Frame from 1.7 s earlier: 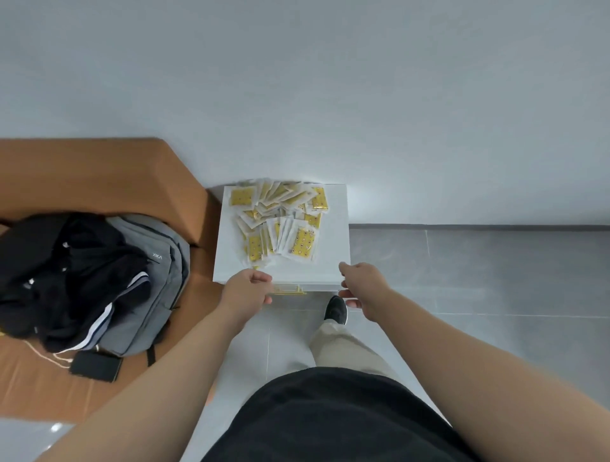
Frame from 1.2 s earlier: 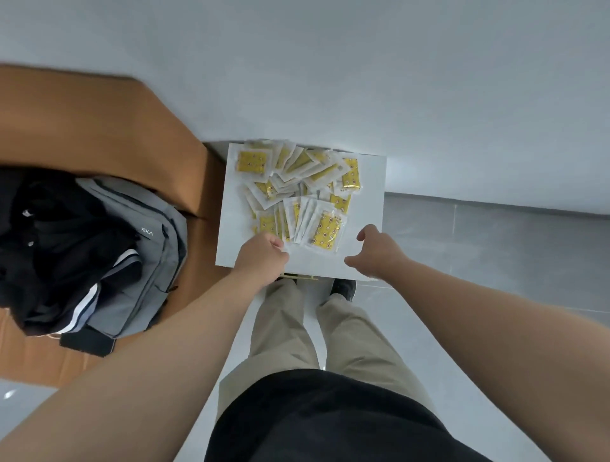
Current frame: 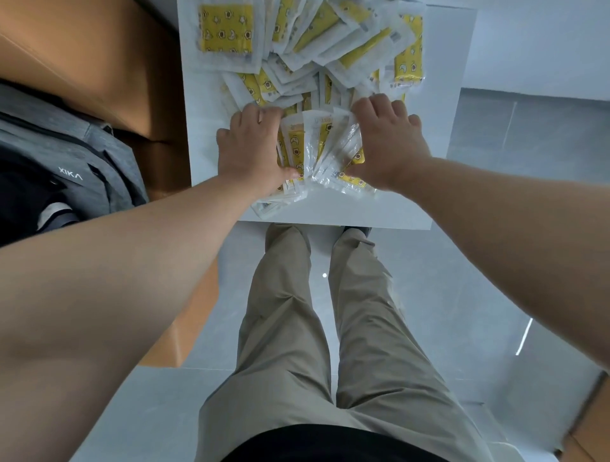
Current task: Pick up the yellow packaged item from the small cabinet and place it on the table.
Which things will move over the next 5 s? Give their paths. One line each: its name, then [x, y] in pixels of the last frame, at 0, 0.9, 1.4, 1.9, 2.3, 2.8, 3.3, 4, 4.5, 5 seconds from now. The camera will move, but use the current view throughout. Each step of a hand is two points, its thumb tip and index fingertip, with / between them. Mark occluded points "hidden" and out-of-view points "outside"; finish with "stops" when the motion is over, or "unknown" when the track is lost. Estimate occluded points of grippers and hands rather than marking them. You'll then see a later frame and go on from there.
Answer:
bunch of yellow packets: [284, 152] [283, 132] [269, 66] [250, 29] outside hidden outside outside outside outside
bunch of yellow packets: [343, 152] [365, 126] [389, 109] [480, 62] outside hidden outside outside outside outside
left hand: [300, 173]/[275, 117] [284, 126]/[260, 107] [264, 68]/[236, 52] [243, 26]/[227, 33] unknown
right hand: [347, 171]/[358, 113] [362, 132]/[390, 116] [380, 111]/[407, 97] [465, 68]/[505, 59] outside unknown

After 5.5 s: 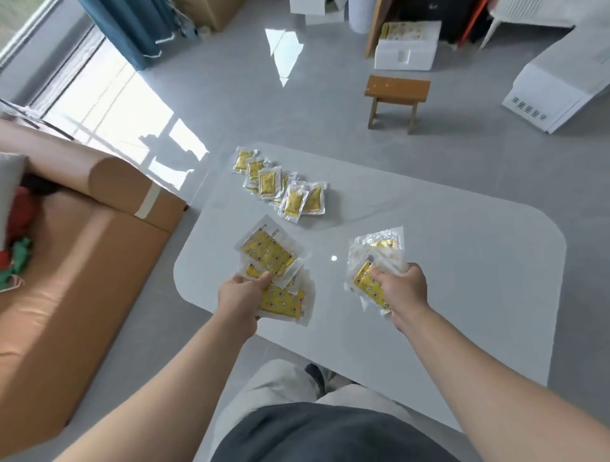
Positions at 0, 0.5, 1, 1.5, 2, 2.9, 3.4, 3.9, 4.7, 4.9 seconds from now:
bunch of yellow packets: [274, 271] [329, 223] [342, 207] [340, 222] [340, 222] [340, 222] [340, 222] [340, 222] hidden hidden
bunch of yellow packets: [376, 268] [396, 247] [373, 230] [356, 218] [360, 219] [361, 215] [361, 215] [361, 215] hidden hidden
left hand: [271, 274]/[264, 277] [326, 228]/[318, 231] [339, 209]/[330, 209] [311, 220]/[311, 214] [318, 231]/[321, 227] [310, 204]/[316, 202] [294, 211]/[301, 206] [264, 333]/[268, 323] outside outside
right hand: [371, 266]/[388, 267] [396, 247]/[409, 249] [373, 233]/[385, 231] [354, 223]/[358, 213] [357, 218]/[372, 207] [356, 206]/[358, 208] [336, 196]/[342, 200] [296, 298]/[304, 301] outside outside

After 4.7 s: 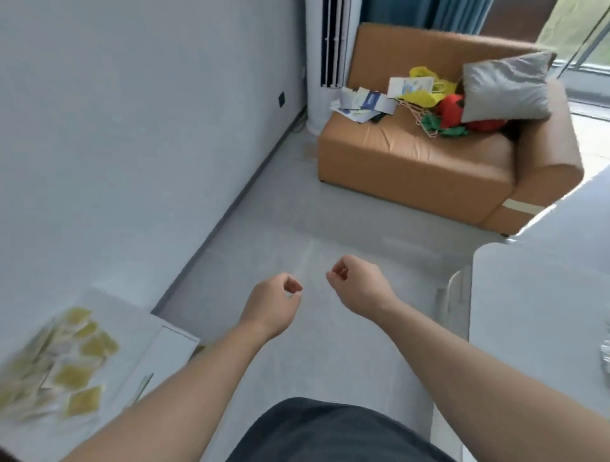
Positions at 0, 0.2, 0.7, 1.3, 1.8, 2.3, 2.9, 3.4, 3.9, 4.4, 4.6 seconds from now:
bunch of yellow packets: hidden hidden hidden hidden [64, 401] [64, 409] [3, 401] outside outside outside outside
bunch of yellow packets: hidden hidden [83, 362] [83, 362] [83, 362] [82, 364] [74, 362] [74, 361] [72, 361] [62, 360] [58, 360]
left hand: [298, 292]/[300, 290] [207, 300]/[209, 298] [63, 335]/[67, 330] [24, 382]/[20, 379] [68, 404]/[45, 421] [75, 406]/[42, 427] [2, 399]/[1, 406] unknown
right hand: [329, 271]/[335, 277] [239, 271]/[247, 277] [108, 284]/[117, 286] [47, 322]/[63, 322] [66, 370]/[97, 344] [69, 372]/[108, 338] [67, 368]/[77, 359] [67, 368]/[75, 358] [62, 368]/[73, 359] [53, 368]/[64, 357] [46, 368]/[60, 357]

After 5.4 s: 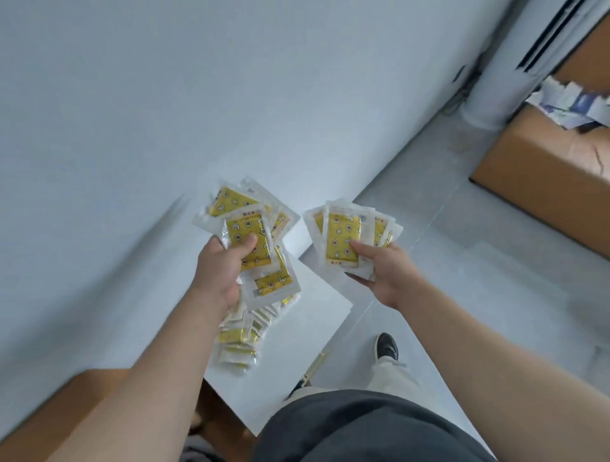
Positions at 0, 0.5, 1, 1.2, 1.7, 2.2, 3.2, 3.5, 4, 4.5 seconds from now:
bunch of yellow packets: [253, 238] [432, 207] outside outside outside outside outside outside outside outside
bunch of yellow packets: [351, 236] [553, 246] outside outside outside outside outside outside outside outside
left hand: [256, 238]/[249, 232] [445, 210]/[441, 198] outside outside outside outside outside outside outside outside
right hand: [348, 247]/[353, 239] [539, 254]/[547, 249] outside outside outside outside outside outside outside outside

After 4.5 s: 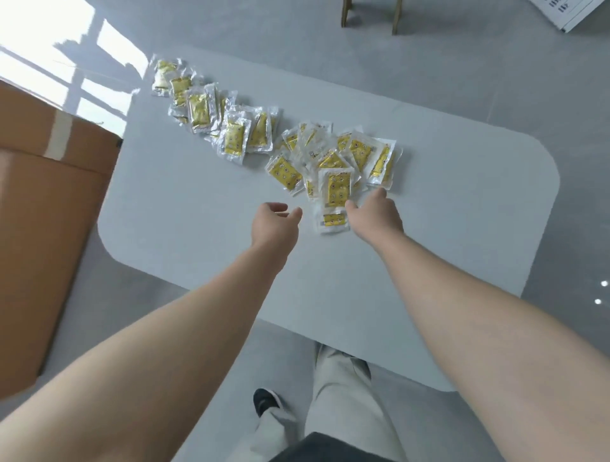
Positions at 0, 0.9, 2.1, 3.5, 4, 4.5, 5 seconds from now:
left hand: [295, 207]/[284, 208] outside outside outside outside outside outside
right hand: [352, 202]/[374, 199] outside outside outside outside outside outside

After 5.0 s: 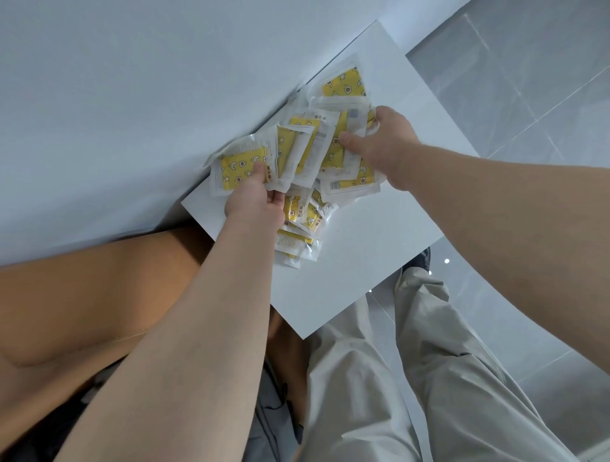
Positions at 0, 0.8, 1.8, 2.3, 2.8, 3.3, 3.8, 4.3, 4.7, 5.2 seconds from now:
bunch of yellow packets: [270, 157] [329, 175] hidden hidden hidden hidden outside outside outside outside
bunch of yellow packets: [345, 131] outside hidden hidden hidden outside outside outside outside outside
left hand: [267, 160]/[268, 171] [315, 179]/[309, 192] unknown
right hand: [337, 134]/[353, 126] [506, 195]/[530, 175] unknown

